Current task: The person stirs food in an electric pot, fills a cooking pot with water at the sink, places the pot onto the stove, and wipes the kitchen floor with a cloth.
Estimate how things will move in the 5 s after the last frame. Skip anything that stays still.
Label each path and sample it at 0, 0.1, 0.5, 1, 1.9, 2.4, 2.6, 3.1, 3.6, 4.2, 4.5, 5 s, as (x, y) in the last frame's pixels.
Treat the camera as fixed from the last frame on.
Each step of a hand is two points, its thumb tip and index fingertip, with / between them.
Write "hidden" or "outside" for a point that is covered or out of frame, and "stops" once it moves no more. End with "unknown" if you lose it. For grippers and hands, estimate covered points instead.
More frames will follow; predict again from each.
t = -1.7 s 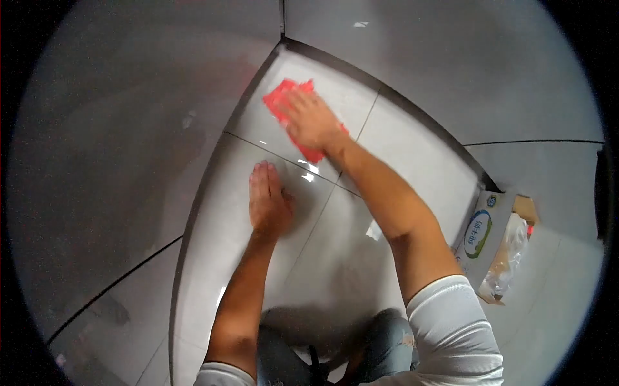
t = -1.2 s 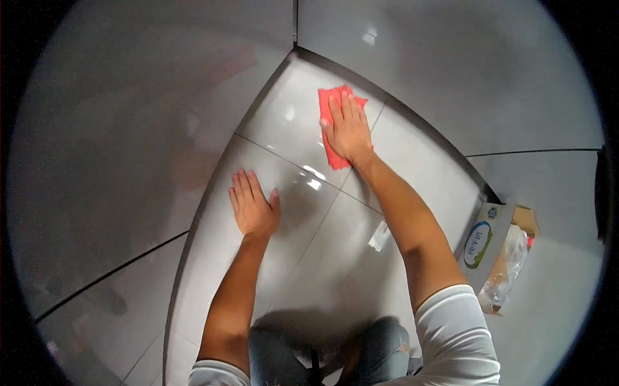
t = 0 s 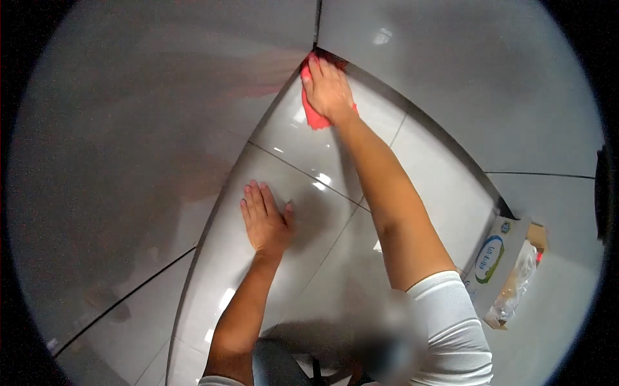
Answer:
red cleaning cloth: (324, 95) (315, 93) (297, 121) (315, 225) (298, 193) (276, 217) (306, 262) (320, 250) (327, 244) (325, 212) (341, 239) (308, 271)
left hand: (286, 206)/(261, 185) (286, 206)/(261, 185) (280, 207)/(260, 187) (256, 249)/(246, 231) (256, 249)/(251, 230) (251, 252)/(243, 234) (251, 253)/(246, 234) (280, 260)/(282, 239) (302, 251)/(315, 242) (313, 229)/(320, 207) (332, 257)/(343, 238) (309, 289)/(302, 272)
right hand: (307, 78)/(314, 61) (301, 70)/(308, 60) (282, 121)/(279, 110) (312, 227)/(298, 213) (291, 187)/(285, 170) (273, 228)/(256, 226) (305, 270)/(285, 265) (327, 265)/(330, 242) (330, 267)/(331, 249) (335, 234)/(327, 212) (361, 258)/(352, 240) (317, 282)/(312, 270)

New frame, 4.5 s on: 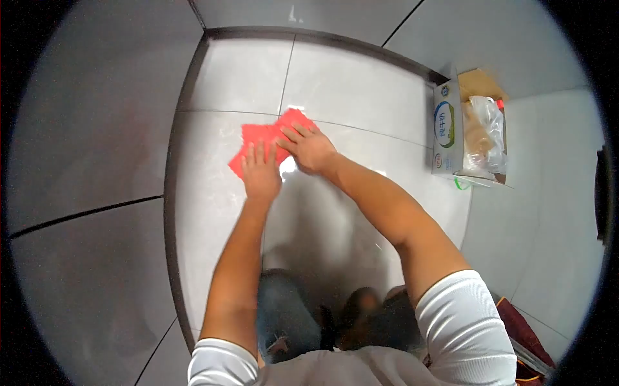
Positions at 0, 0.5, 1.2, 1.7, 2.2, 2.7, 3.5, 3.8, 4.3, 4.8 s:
red cleaning cloth: (271, 144) (256, 183) (266, 109) (325, 184) (332, 120) (361, 138) (288, 153) stops
left hand: (273, 165)/(272, 142) (267, 203)/(253, 186) (272, 127)/(267, 107) (325, 209)/(326, 187) (328, 142)/(328, 120) (355, 159)/(359, 138) (465, 157)/(452, 146) (458, 168)/(453, 153) (479, 173)/(473, 166) (483, 185)/(478, 178)
right hand: (296, 154)/(281, 142) (268, 190)/(258, 180) (278, 113)/(273, 98) (337, 201)/(334, 180) (339, 129)/(337, 111) (367, 150)/(370, 131) (497, 180)/(492, 189) (490, 188)/(491, 188) (493, 170)/(489, 168) (496, 193)/(486, 188)

